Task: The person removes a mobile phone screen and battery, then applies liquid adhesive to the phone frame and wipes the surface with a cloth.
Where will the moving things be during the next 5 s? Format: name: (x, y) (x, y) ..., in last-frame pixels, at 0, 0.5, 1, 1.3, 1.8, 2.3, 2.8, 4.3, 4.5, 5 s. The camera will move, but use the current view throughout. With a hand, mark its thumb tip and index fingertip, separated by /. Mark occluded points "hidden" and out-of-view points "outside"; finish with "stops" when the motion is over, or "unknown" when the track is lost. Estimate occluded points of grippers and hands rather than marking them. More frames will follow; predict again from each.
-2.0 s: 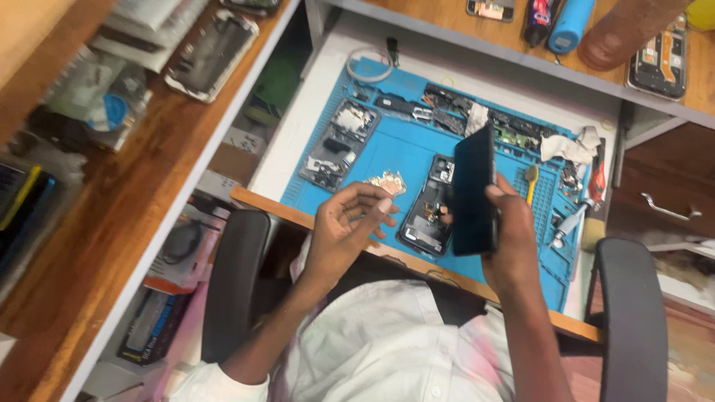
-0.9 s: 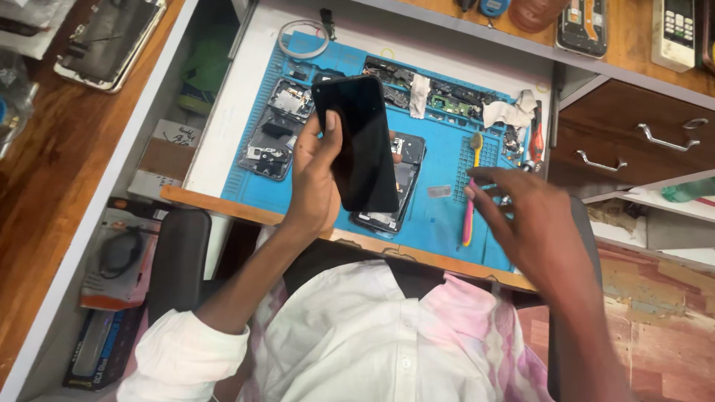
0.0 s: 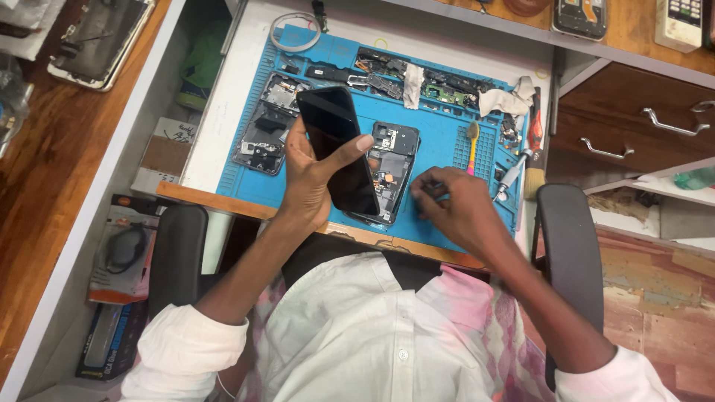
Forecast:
phone screen panel: (338, 151) (334, 147) (328, 142) (325, 140) (322, 139) (337, 147) (368, 179) (373, 182) (378, 188) (377, 189)
phone mid-frame: (338, 151) (334, 147) (328, 142) (325, 140) (322, 139) (337, 147) (370, 174) (375, 177) (379, 182) (379, 184)
small razor blade: (416, 194) hidden hidden hidden hidden hidden (435, 164) (415, 173) (411, 176) (409, 180)
left hand: (366, 145)/(341, 113) (359, 140)/(336, 114) (356, 132)/(331, 110) (353, 132)/(329, 110) (349, 128)/(325, 109) (364, 142)/(345, 111) (406, 187)/(382, 130) (409, 195)/(389, 150) (412, 193)/(391, 150) (404, 188)/(389, 157)
right hand: (411, 202)/(416, 190) (385, 222)/(410, 173) (370, 224)/(393, 159) (374, 220)/(387, 166) (368, 228)/(378, 176) (391, 216)/(389, 173) (441, 166)/(437, 152) (427, 180)/(428, 166) (427, 186)/(422, 173) (424, 192)/(422, 179)

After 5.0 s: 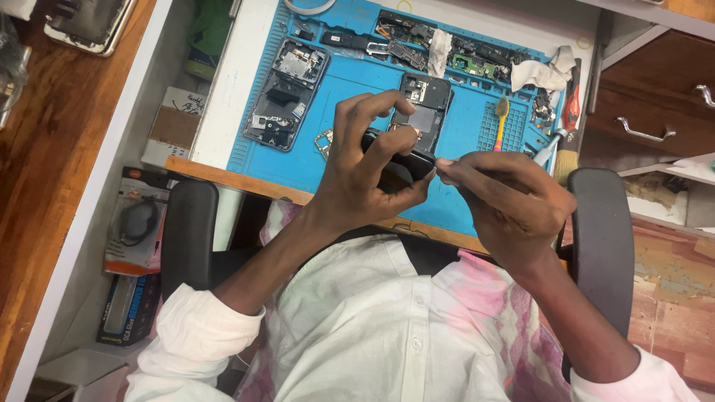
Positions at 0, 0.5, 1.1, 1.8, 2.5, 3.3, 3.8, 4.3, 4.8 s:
phone screen panel: (398, 171) (400, 167) (402, 165) (402, 165) (381, 160) (365, 149) (361, 147) (357, 149) (395, 174)
phone mid-frame: (400, 165) (402, 161) (405, 160) (404, 161) (383, 154) (368, 146) (364, 147) (359, 149) (398, 174)
small razor blade: (433, 162) (435, 158) (439, 155) (431, 162) (411, 190) (394, 194) (392, 197) (445, 148) (463, 155)
left hand: (427, 170)/(414, 135) (431, 172)/(414, 129) (425, 183)/(426, 116) (424, 178)/(420, 121) (419, 150)/(400, 104) (386, 130)/(374, 102) (381, 127)/(374, 109) (370, 118)/(366, 103) (395, 160)/(390, 151)
right hand: (449, 176)/(449, 161) (449, 169)/(461, 151) (446, 165)/(455, 148) (438, 169)/(444, 155) (420, 195)/(420, 184) (404, 210)/(403, 195) (397, 208)/(400, 197) (452, 158)/(454, 145) (390, 223)/(396, 144)

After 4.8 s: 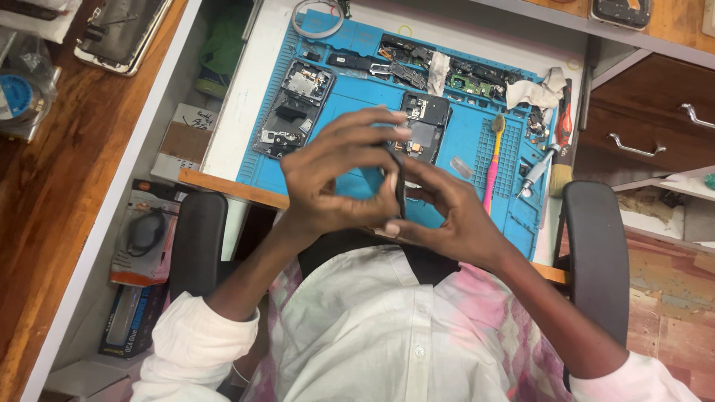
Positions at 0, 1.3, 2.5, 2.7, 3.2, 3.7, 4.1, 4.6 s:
phone screen panel: (395, 184) (399, 165) hidden hidden hidden hidden hidden hidden
phone mid-frame: (399, 184) (419, 171) (407, 169) (402, 167) (387, 187) (347, 157) (332, 149) (350, 163)
white and yellow phone battery: hidden (424, 187) (402, 193) (397, 191) (389, 207) (387, 219) (430, 204) (450, 171)
left hand: (395, 171)/(391, 162) (394, 167)/(422, 129) (369, 140)/(436, 148) (359, 139)/(424, 134) (344, 130)/(415, 145) (363, 138)/(373, 122) (258, 95)/(345, 110) (279, 97)/(380, 112)
right hand: (391, 231)/(396, 156) (414, 211)/(438, 152) (412, 204)/(439, 196) (411, 200)/(429, 198) (408, 201)/(424, 207) (402, 238)/(420, 245) (463, 195)/(463, 197) (481, 164)/(486, 180)

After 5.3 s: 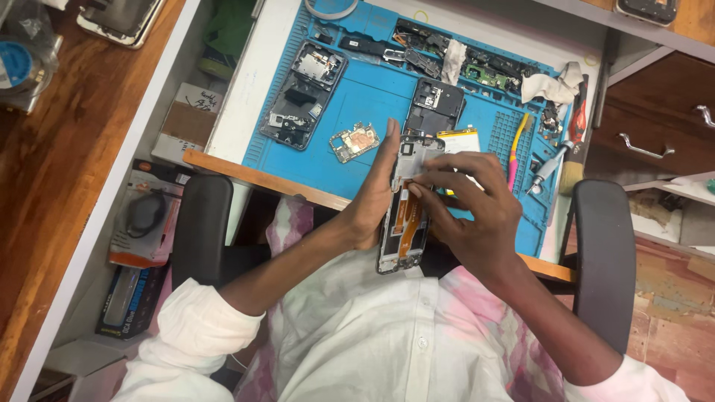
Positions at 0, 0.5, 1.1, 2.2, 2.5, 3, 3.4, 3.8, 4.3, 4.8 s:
phone mid-frame: (409, 203) (412, 208) (407, 204) (386, 161) (394, 157) (397, 156) (402, 149) (400, 149) (398, 151) (398, 159)
left hand: (384, 131)/(443, 155) (385, 138)/(442, 143) (373, 124)/(437, 161) (328, 97)/(401, 107) (371, 106)/(404, 93) (401, 124)/(407, 93) (400, 143)/(400, 79) (418, 168)/(401, 73) (421, 187)/(400, 74) (428, 194)/(410, 96)
right hand: (414, 186)/(419, 173) (418, 199)/(421, 190) (417, 212)/(420, 205) (383, 235)/(397, 189) (396, 230)/(408, 183) (403, 227)/(411, 183) (423, 219)/(421, 181) (418, 219)/(419, 180) (417, 221)/(414, 182) (405, 232)/(411, 195)

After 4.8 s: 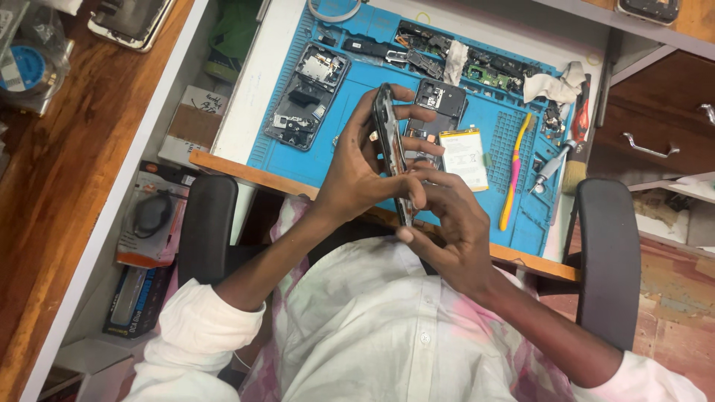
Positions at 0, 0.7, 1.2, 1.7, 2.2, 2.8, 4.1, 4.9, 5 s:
phone screen panel: (389, 156) (399, 138) (398, 140) (409, 142) (402, 139) (394, 141) (380, 134) (291, 84) (312, 93)
phone mid-frame: (394, 156) (404, 138) (405, 140) (440, 135) (469, 131) (507, 135) (526, 145) (505, 136) (494, 137)
left hand: (424, 190)/(406, 95) (427, 184)/(382, 58) (419, 187)/(374, 63) (420, 188)/(390, 63) (412, 182)/(374, 55) (408, 181)/(366, 43) (401, 174)/(340, 40) (281, 89)/(249, 14) (279, 85)/(283, 24)
right hand: (403, 229)/(408, 192) (440, 202)/(430, 180) (431, 202)/(440, 169) (429, 209)/(441, 148) (439, 205)/(454, 150) (451, 208)/(460, 158) (459, 204)/(484, 143) (460, 197)/(464, 148) (459, 195)/(454, 149)

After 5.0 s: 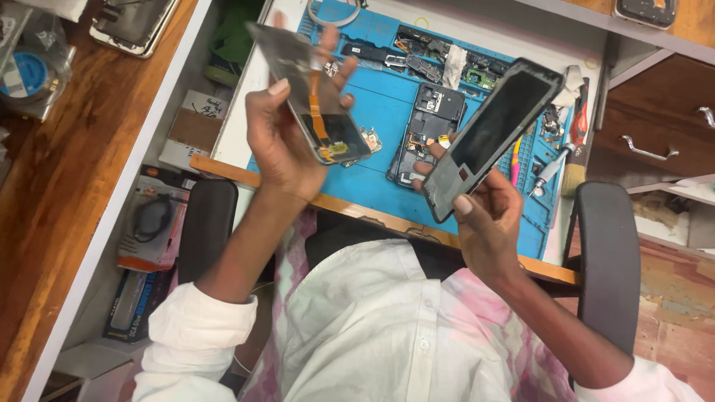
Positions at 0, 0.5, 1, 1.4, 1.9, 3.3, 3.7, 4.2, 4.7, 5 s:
phone screen panel: (309, 95) (359, 130) (381, 155) (402, 163) (403, 164) (476, 158) (466, 159) (465, 154) (468, 181) (470, 183)
phone mid-frame: (492, 138) (471, 151) (482, 146) (446, 164) (449, 159) (386, 143) (385, 144) (386, 145) (362, 159) (364, 161)
left hand: (276, 87)/(280, 26) (331, 114)/(369, 36) (354, 112)/(407, 57) (379, 130)/(415, 90) (352, 115)/(410, 115) (385, 127)/(376, 64) (381, 125)/(376, 64) (381, 128)/(376, 67) (351, 104)/(377, 80) (348, 99)/(377, 83)
right hand: (457, 197)/(451, 150) (452, 185)/(463, 147) (458, 181)/(519, 118) (409, 214)/(405, 209) (407, 211)/(404, 211) (486, 197)/(501, 205) (467, 196)/(494, 202) (456, 197)/(491, 188) (467, 222)/(505, 223) (468, 220)/(501, 236)

